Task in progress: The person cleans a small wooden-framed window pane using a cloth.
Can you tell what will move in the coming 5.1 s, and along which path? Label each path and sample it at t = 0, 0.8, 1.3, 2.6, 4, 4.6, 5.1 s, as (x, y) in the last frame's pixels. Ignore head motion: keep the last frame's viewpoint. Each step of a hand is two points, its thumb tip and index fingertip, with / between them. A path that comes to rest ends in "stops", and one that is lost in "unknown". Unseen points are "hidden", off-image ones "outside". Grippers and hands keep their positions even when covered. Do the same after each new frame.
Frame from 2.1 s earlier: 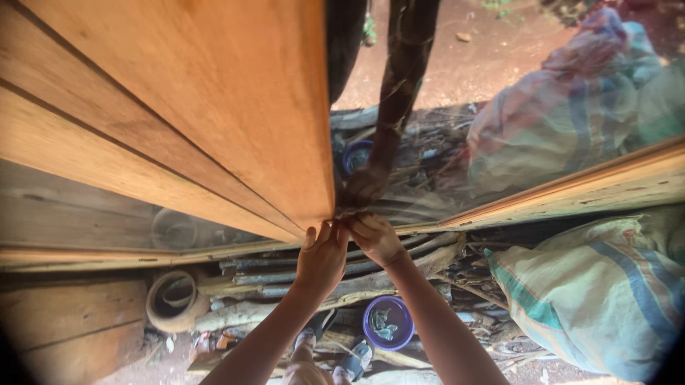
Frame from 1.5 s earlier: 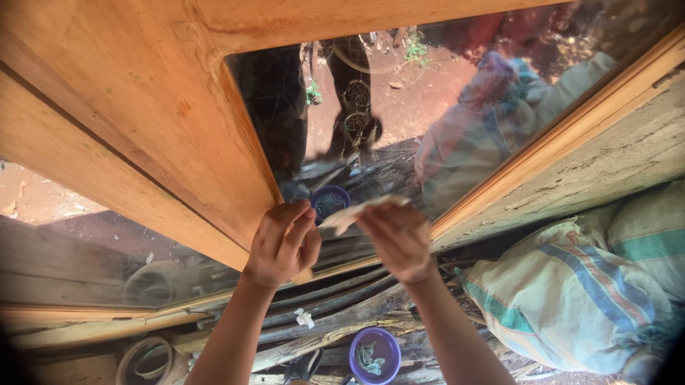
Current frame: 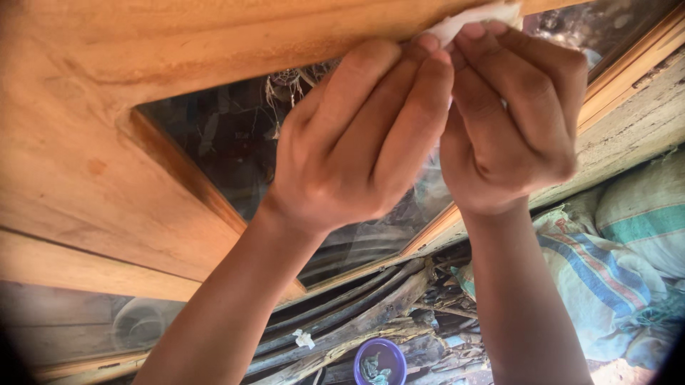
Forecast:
white wiping cloth: (471, 20) (444, 96) (401, 177) (357, 245) (326, 265) (368, 282) (414, 299)
left hand: (409, 80)/(431, 48) (397, 132)/(412, 113) (381, 205)/(382, 190) (352, 256)/(350, 250) (329, 296)/(323, 270) (364, 304)/(369, 290) (402, 307)/(398, 294)
right hand: (446, 57)/(445, 45) (427, 121)/(422, 116) (396, 201)/(397, 186) (353, 255)/(353, 249) (329, 276)/(327, 265) (375, 288)/(372, 282) (444, 305)/(424, 293)

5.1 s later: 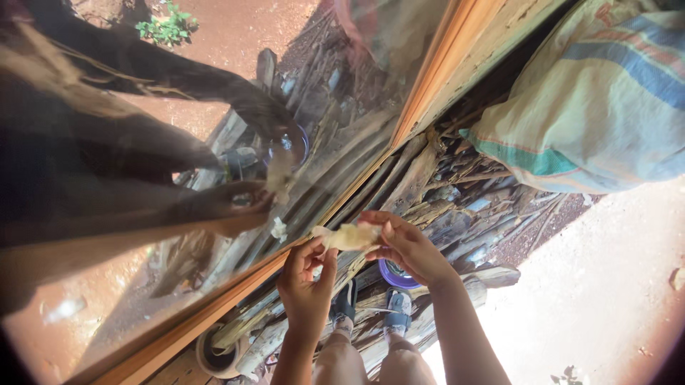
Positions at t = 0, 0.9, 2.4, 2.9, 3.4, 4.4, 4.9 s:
white wiping cloth: (349, 236) (345, 252) outside outside outside (270, 203) (287, 211)
left hand: (334, 254)/(324, 241) (296, 305)/(281, 277) outside unknown
right hand: (387, 228)/(365, 220) (397, 217)/(393, 218) (41, 189)/outside (147, 105)/(82, 98) (106, 135)/(37, 133) (254, 209)/(246, 216) (304, 222)/(282, 222)

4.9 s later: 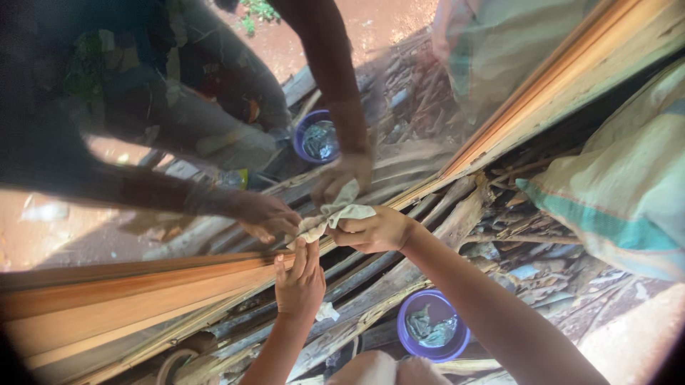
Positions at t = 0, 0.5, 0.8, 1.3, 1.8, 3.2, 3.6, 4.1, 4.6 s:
white wiping cloth: (332, 219) (331, 224) (335, 226) (357, 228) (466, 184) hidden hidden hidden hidden
left hand: (316, 258)/(312, 236) (321, 262)/(316, 243) (332, 266)/(322, 245) (354, 263)/(341, 236) (438, 248)/(419, 208) unknown
right hand: (351, 234)/(329, 228) (344, 233)/(339, 230) (345, 235)/(344, 232) (363, 242)/(356, 229) (487, 217)/(488, 198) unknown

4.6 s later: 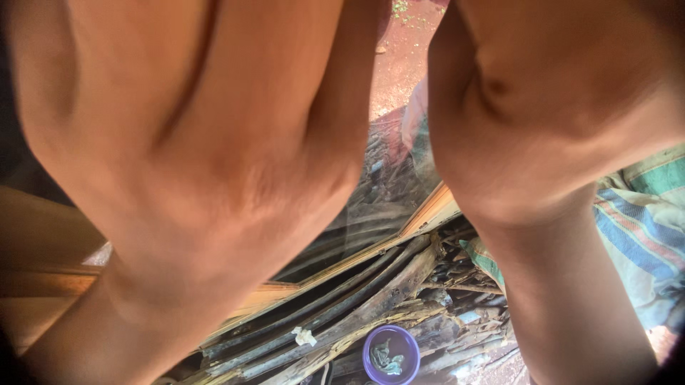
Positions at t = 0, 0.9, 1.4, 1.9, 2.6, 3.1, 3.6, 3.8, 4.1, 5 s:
white wiping cloth: hidden (410, 126) (388, 196) (373, 218) (349, 244) (335, 255) (329, 262) (331, 263) (365, 266) (555, 317)
left hand: (269, 72)/outside (371, 196)/(383, 152) (351, 245)/(359, 215) (341, 263)/(344, 235) (334, 275)/(337, 254) (327, 282)/(328, 262) (323, 293)/(323, 272) (331, 289)/(331, 269) (364, 293)/(370, 280) (564, 340)/(584, 302)
right hand: (471, 43)/outside (413, 140)/(412, 128) (384, 209)/(384, 200) (369, 233)/(366, 222) (353, 256)/(350, 244) (342, 268)/(338, 255) (337, 269)/(336, 262) (342, 268)/(341, 264) (374, 275)/(374, 269) (541, 317)/(537, 284)

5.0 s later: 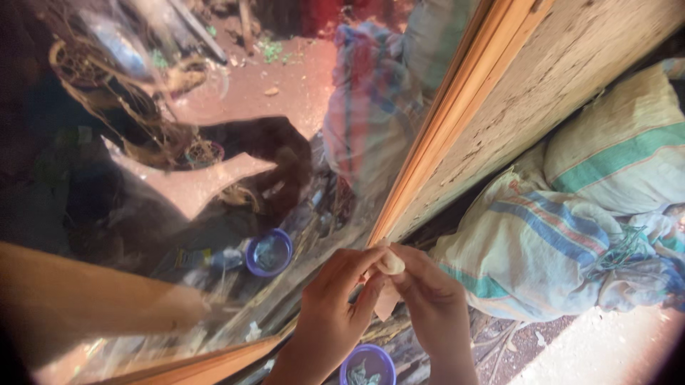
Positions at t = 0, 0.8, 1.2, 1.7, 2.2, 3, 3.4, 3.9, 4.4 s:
white wiping cloth: (390, 267) (308, 39) (311, 61) (314, 84) (317, 106) (351, 226) (341, 253) (326, 283) (354, 279)
left hand: (386, 279)/(384, 245) (310, 90)/(317, 26) (298, 92)/(312, 74) (278, 72)/(294, 96) (295, 154)/(294, 127) (331, 273)/(336, 239) (329, 291)/(333, 261) (324, 305)/(326, 281) (339, 283)/(344, 263)
right hand: (394, 274)/(389, 250) (328, 70)/(324, 65) (333, 72)/(334, 66) (350, 65)/(366, 98) (312, 133)/(314, 122) (339, 242)/(339, 237) (336, 268)/(336, 261) (326, 290)/(328, 286) (360, 275)/(363, 268)

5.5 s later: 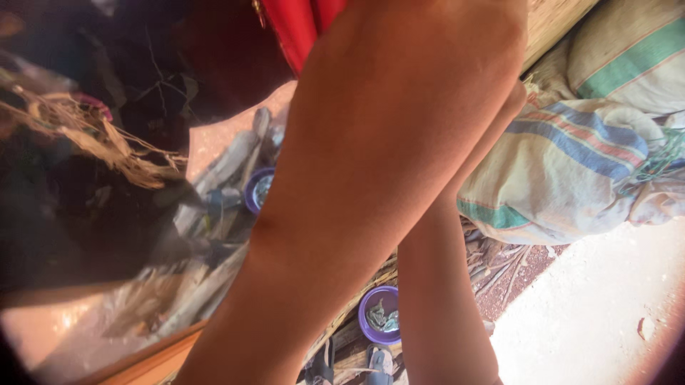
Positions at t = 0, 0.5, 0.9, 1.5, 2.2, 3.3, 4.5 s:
white wiping cloth: hidden (397, 52) (379, 135) (369, 152) (347, 207) (384, 130) (351, 210)
left hand: (459, 43)/(460, 22) (421, 130)/(426, 95) (379, 190)/(382, 167) (358, 210)/(356, 188) (343, 209)/(347, 189) (382, 173)/(395, 152) (363, 235)/(350, 215)
right hand: (485, 72)/(458, 80) (390, 116)/(385, 115) (347, 165)/(344, 161) (354, 192)/(356, 186) (351, 207)/(354, 203) (345, 166)/(363, 145) (337, 231)/(344, 218)

